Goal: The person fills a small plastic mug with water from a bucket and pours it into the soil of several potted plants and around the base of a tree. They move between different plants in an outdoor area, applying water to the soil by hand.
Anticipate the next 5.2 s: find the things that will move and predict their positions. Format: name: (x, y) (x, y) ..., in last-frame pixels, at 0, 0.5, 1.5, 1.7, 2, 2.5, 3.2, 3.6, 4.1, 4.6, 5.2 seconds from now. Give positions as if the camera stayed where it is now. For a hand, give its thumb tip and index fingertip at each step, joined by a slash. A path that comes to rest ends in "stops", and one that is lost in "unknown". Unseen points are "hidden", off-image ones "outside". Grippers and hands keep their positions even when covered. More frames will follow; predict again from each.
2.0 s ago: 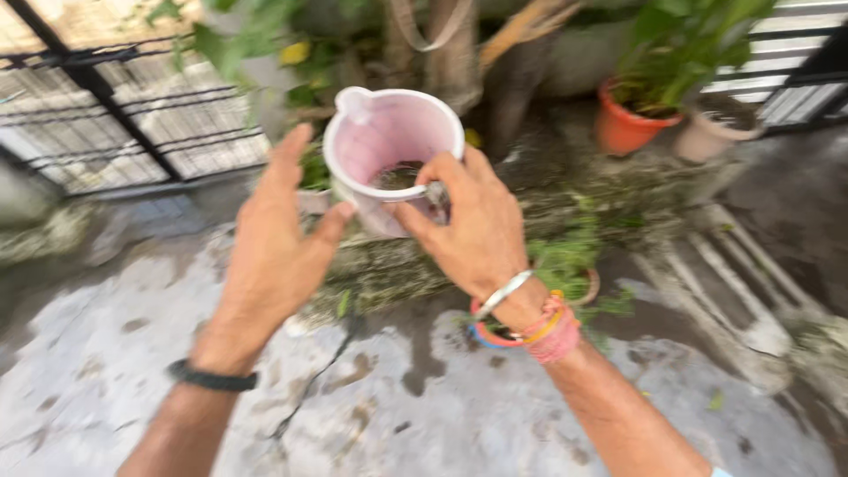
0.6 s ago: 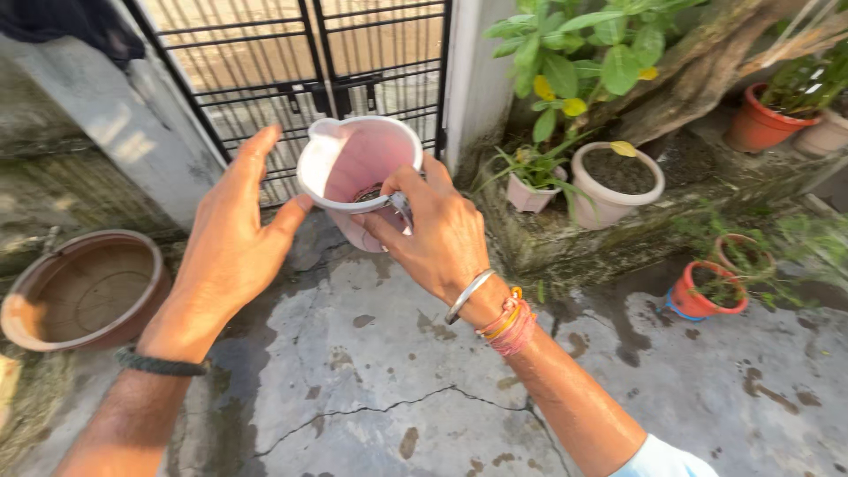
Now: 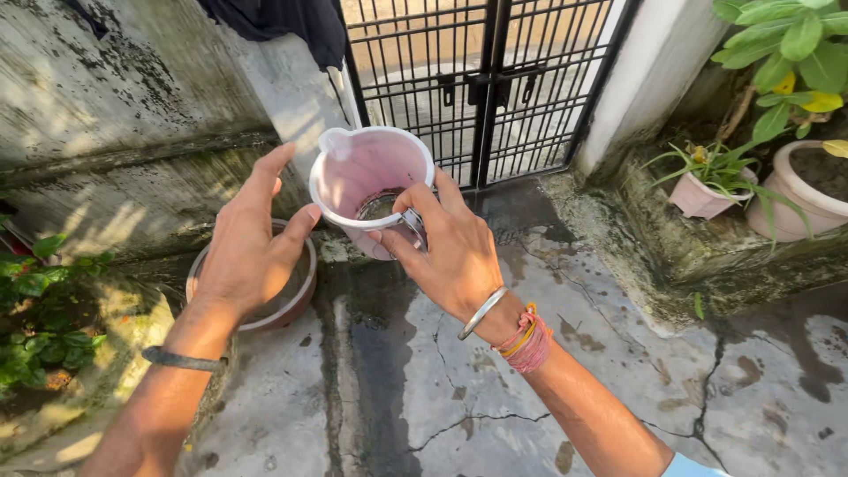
pale pink plastic mug: (374, 188) (204, 167) (244, 231) (253, 236) (260, 262) (270, 289) (290, 290) (257, 275) (224, 200) (210, 142) (400, 132)
left hand: (317, 213)/(287, 147) (152, 189)/(131, 136) (213, 244)/(206, 228) (221, 251)/(215, 235) (241, 265)/(236, 250) (250, 278)/(249, 261) (254, 287)/(253, 273) (232, 291)/(230, 260) (215, 232)/(215, 216) (214, 174)/(209, 161) (393, 156)/(385, 135)
right hand: (383, 235)/(404, 211) (212, 210)/(232, 192) (248, 256)/(259, 243) (251, 257)/(266, 252) (259, 267)/(274, 268) (278, 286)/(287, 298) (283, 306)/(291, 302) (261, 300)/(264, 292) (221, 227)/(230, 217) (188, 184)/(243, 149) (415, 175)/(433, 184)

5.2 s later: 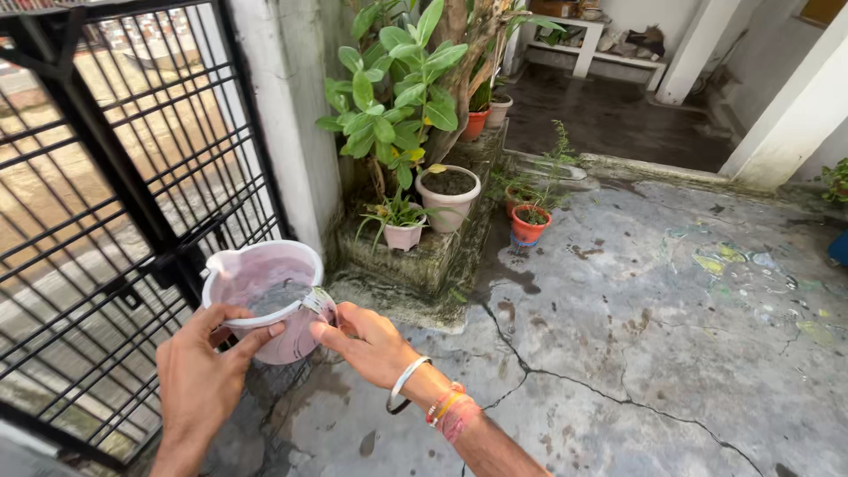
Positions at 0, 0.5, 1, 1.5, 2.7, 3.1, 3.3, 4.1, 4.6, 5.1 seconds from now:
pale pink plastic mug: (266, 298) (454, 171) (510, 141) (521, 124) (529, 63) (508, 63) (502, 63) (465, 92) (438, 128) (436, 132)
left hand: (274, 323)/(246, 312) (450, 197)/(442, 187) (506, 168)/(497, 162) (509, 147)/(500, 144) (529, 77)/(526, 75) (515, 73)/(513, 69) (510, 73)/(507, 70) (477, 95)/(470, 87) (435, 139)/(428, 136) (429, 151)/(423, 148)
right hand: (315, 323)/(325, 323) (483, 190)/(478, 197) (539, 140)/(532, 153) (551, 114)/(547, 125) (547, 66)/(538, 67) (526, 79)/(511, 73) (518, 80)/(502, 71) (470, 107)/(463, 104) (447, 134)/(437, 130) (444, 137)/(433, 129)

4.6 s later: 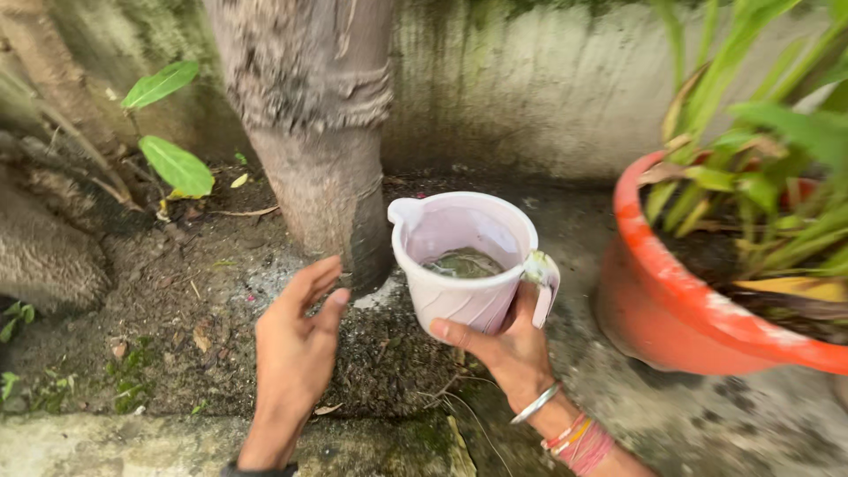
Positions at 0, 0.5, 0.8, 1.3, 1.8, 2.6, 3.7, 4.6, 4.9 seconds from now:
pale pink plastic mug: (464, 265) (463, 272) (474, 278) (464, 271) (423, 287) (443, 269) (420, 259) (394, 280) (401, 270)
left hand: (344, 294)/(336, 259) (369, 306)/(366, 278) (403, 280)/(402, 252) (422, 300)/(423, 249) (375, 288)/(381, 266) (401, 312)/(397, 267) (382, 306)/(359, 265) (347, 288)/(341, 259) (343, 291)/(331, 256)
right hand: (440, 325)/(479, 268) (445, 321)/(492, 251) (461, 322)/(501, 255) (450, 315)/(489, 256) (415, 334)/(449, 261) (427, 299)/(457, 257) (419, 302)/(448, 237) (396, 321)/(418, 254) (395, 310)/(422, 244)

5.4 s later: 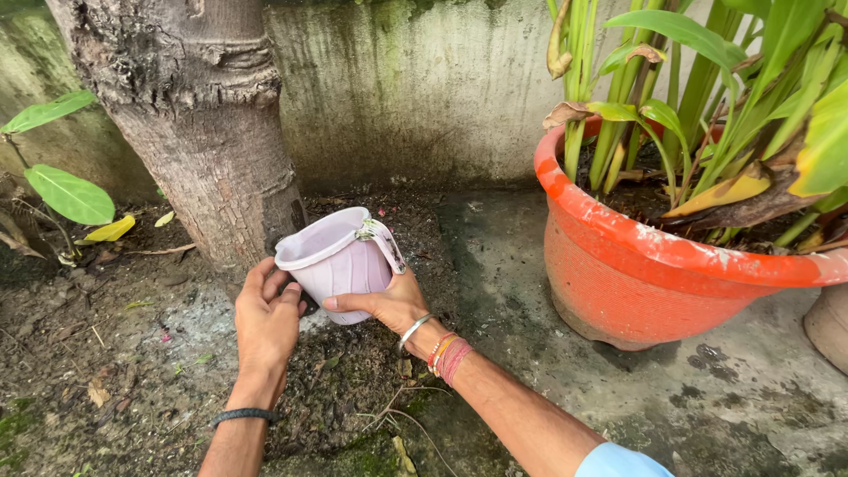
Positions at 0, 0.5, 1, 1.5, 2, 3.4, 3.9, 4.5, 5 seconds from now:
pale pink plastic mug: (337, 265) (385, 252) (373, 242) (377, 242) (308, 294) outside outside outside outside
left hand: (292, 288)/(272, 259) (304, 298)/(282, 269) (301, 294)/(278, 263) (298, 296)/(282, 267) (270, 322)/(283, 303) outside (6, 374)/outside (14, 317)/outside (0, 280)/outside
right hand: (329, 309)/(355, 245) (369, 283)/(404, 237) (357, 274)/(392, 227) (371, 281)/(403, 228) (317, 336)/(339, 253) outside/(30, 256) outside/(21, 258) outside/(22, 216) outside/(48, 185)

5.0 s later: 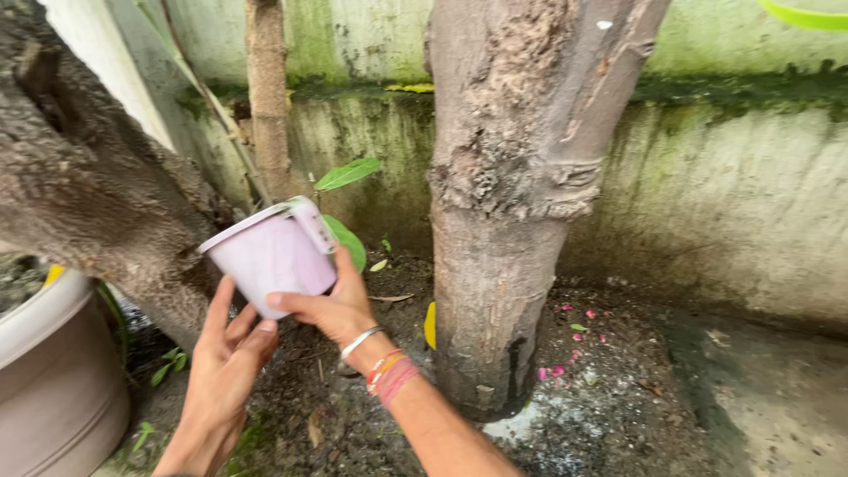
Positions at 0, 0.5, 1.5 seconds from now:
pale pink plastic mug: (272, 257) (309, 233) (285, 268)
left hand: (269, 329)/(225, 286) (285, 305)/(266, 235) (167, 274)/(198, 239)
right hand: (274, 302)/(312, 245) (297, 277)/(342, 221) (289, 309)/(322, 241)

